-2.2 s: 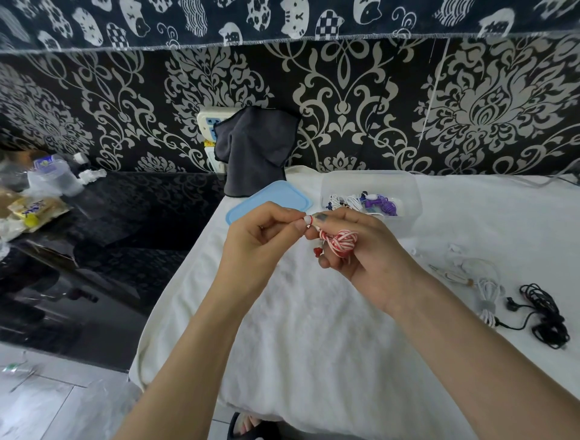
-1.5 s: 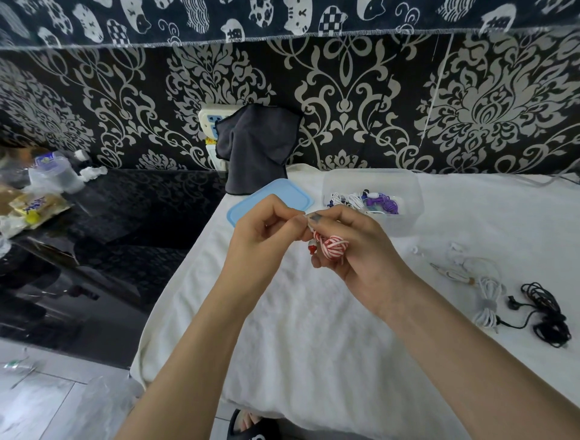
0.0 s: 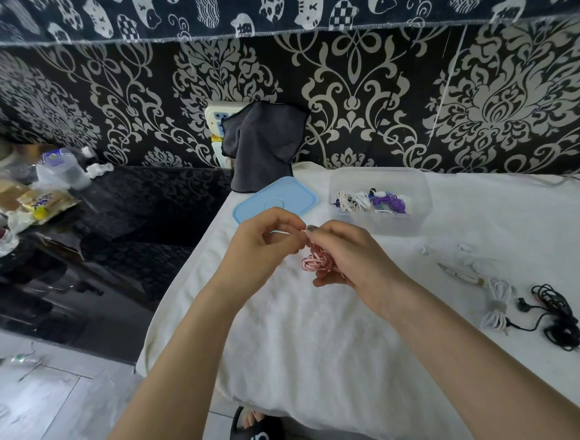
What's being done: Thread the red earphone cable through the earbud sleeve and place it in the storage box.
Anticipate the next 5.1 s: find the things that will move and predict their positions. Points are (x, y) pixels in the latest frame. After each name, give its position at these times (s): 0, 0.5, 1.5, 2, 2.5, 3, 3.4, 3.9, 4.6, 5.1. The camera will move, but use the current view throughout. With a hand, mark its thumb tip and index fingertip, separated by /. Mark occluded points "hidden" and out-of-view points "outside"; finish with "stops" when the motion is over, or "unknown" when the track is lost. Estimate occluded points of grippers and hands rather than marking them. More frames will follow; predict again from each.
red and white earphones: (318, 259) (318, 255) (330, 254) (331, 259) (335, 258) (345, 256) (346, 257) (349, 254) (352, 246) (359, 245)
white earbud sleeve: hidden (245, 254) (307, 234) (309, 230) (309, 228) (311, 228) (309, 227) (313, 227) (318, 217) (321, 215)
left hand: (300, 239)/(303, 231) (246, 257)/(254, 243) (307, 239)/(303, 238) (308, 235)/(310, 229) (306, 232)/(313, 225) (310, 233)/(313, 227) (308, 231)/(309, 226) (314, 230)/(309, 226) (311, 222)/(314, 220) (320, 217)/(322, 220)
right hand: (307, 229)/(305, 247) (300, 226)/(300, 242) (316, 222)/(311, 239) (323, 226)/(317, 229) (323, 224)/(322, 228) (322, 227)/(321, 233) (321, 226)/(319, 232) (323, 227)/(319, 233) (321, 220)/(319, 228) (328, 218)/(327, 226)

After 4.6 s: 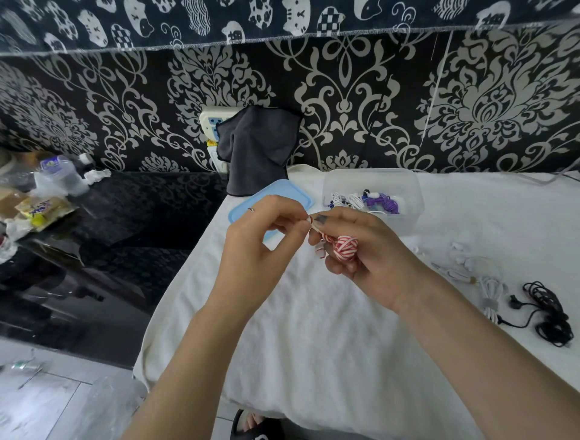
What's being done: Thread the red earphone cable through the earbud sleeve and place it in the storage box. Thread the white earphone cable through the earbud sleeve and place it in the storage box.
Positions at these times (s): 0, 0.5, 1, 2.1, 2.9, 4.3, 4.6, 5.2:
red and white earphones: (343, 247) (350, 246) (348, 247) (377, 202) stops
white earphones: (467, 266) (467, 266) (467, 266) hidden hidden (376, 262) (364, 265) (339, 278)
left hand: (303, 225)/(305, 222) (311, 219)/(313, 222) (305, 215)/(308, 228) (329, 197)/(342, 193) (370, 251)/(369, 240) (371, 266)/(372, 255) (350, 267)/(326, 230) (303, 245)/(300, 257)
right hand: (312, 222)/(310, 230) (318, 220)/(317, 228) (317, 219)/(312, 225) (370, 183)/(366, 184) (428, 245)/(424, 233) (358, 230)/(346, 247) (341, 227)/(344, 241) (305, 241)/(300, 248)

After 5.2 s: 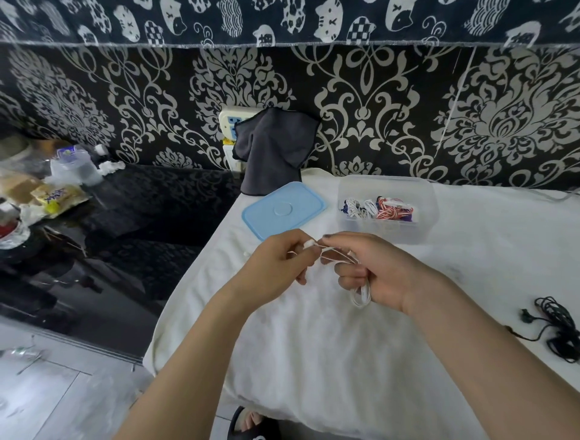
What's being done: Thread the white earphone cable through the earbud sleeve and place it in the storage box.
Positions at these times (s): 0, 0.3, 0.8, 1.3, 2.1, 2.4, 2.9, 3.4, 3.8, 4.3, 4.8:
white earphones: (357, 279) (360, 286) (361, 287) (365, 283) (378, 274) (379, 274) (382, 275) (383, 273) (386, 275) (386, 273) (381, 269)
white earbud sleeve: (249, 253) (248, 253) (247, 252) (321, 247) (339, 243) (340, 240) (342, 237) (345, 234) (349, 235) (352, 229) (361, 213)
left hand: (319, 246)/(316, 258) (264, 242)/(268, 235) (245, 254)/(251, 254) (320, 253)/(316, 249) (337, 249)/(336, 244) (342, 247)/(338, 243) (332, 245)/(338, 238) (337, 244)/(342, 235) (343, 248)/(344, 237) (348, 232)/(348, 232) (337, 248)/(356, 240)
right hand: (322, 242)/(316, 249) (325, 252)/(313, 249) (319, 258)/(315, 252) (325, 244)/(330, 240) (350, 237)/(344, 234) (349, 237)/(345, 237) (348, 234)/(344, 238) (348, 232)/(355, 234) (350, 233)/(358, 236) (354, 228)/(357, 231) (364, 217)/(366, 224)

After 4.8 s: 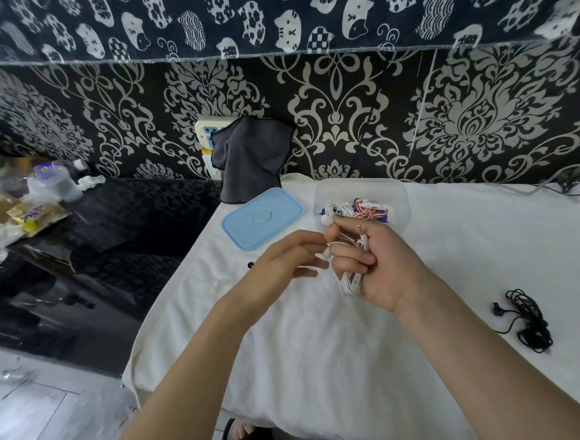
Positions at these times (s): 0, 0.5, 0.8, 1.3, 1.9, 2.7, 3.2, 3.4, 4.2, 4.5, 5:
white earphones: (352, 272) (349, 281) (344, 290) (338, 291) (342, 289) (342, 290) (347, 289) (348, 288) (349, 282) (350, 282) (352, 274)
white earbud sleeve: hidden hidden hidden hidden hidden (267, 257) (295, 252) (297, 250) (302, 245) (304, 242) (314, 226)
left hand: (310, 253)/(328, 245) (308, 256)/(306, 247) (293, 260)/(292, 246) (219, 292)/(226, 283) (228, 271)/(233, 271) (266, 260)/(263, 259) (293, 258)/(288, 252) (292, 259)/(293, 251) (301, 248)/(301, 240) (301, 248)/(301, 238) (303, 223)/(312, 225)
right hand: (332, 222)/(335, 229) (322, 235)/(315, 237) (308, 250)/(303, 251) (302, 252)/(298, 247) (307, 249)/(304, 244) (304, 251)/(301, 246) (310, 247)/(304, 245) (313, 246)/(306, 243) (309, 247)/(307, 243) (314, 245)/(308, 239) (320, 231)/(317, 228)

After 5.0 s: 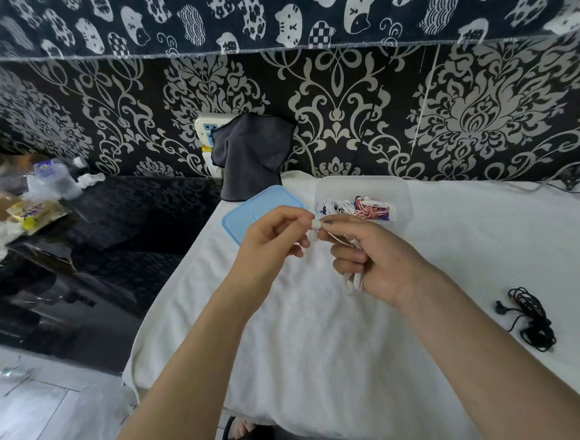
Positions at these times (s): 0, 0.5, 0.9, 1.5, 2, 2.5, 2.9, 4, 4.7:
white earphones: (353, 272) (376, 207) (354, 204) (370, 203) stops
white earphones with gray tie: hidden (442, 311) (442, 311) (381, 313) (327, 315) (341, 327) (358, 327) (365, 283) (372, 300)
left hand: (305, 220)/(313, 222) (322, 226)/(327, 223) (318, 242)/(322, 230) (289, 280)/(290, 259) (225, 302)/(227, 288) (232, 294)/(237, 295) (263, 287)/(266, 285) (299, 267)/(304, 257) (304, 262)/(309, 252)
right hand: (322, 228)/(319, 225) (359, 161)/(358, 177) (360, 192)/(355, 184) (427, 304)/(424, 291) (308, 295)/(316, 290) (304, 300)/(296, 296) (317, 293)/(305, 291) (337, 258)/(324, 244) (321, 247)/(320, 249)

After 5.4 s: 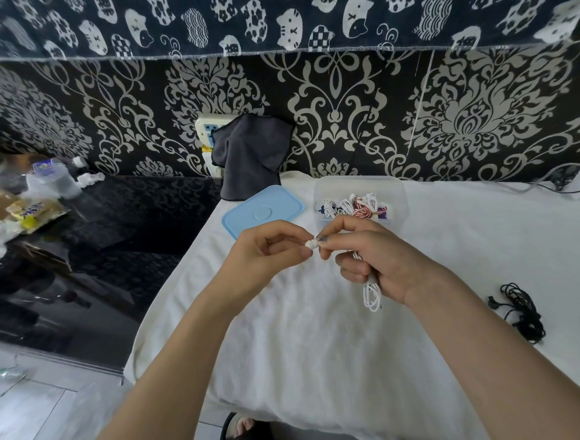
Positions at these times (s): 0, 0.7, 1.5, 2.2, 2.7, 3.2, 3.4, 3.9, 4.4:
white earphones with gray tie: (370, 286) (372, 285) (365, 283) (366, 275) (367, 272) (356, 300) stops
white earbud sleeve: (311, 244) (314, 238) (315, 231) (320, 219) (322, 217) hidden hidden hidden hidden
left hand: (306, 254)/(308, 243) (314, 245)/(316, 239) (306, 228)/(314, 232) (317, 265)/(329, 256) (325, 262)/(330, 268) (301, 238)/(301, 251) (288, 238)/(297, 253) (264, 275)/(266, 268) (266, 280)/(267, 281)
right hand: (318, 245)/(320, 241) (322, 240)/(325, 240) (321, 234)/(325, 233) (325, 224)/(328, 228) (328, 223)/(326, 214) (308, 250)/(307, 257) (306, 253)/(298, 250) (314, 255)/(303, 250) (315, 254)/(306, 249)

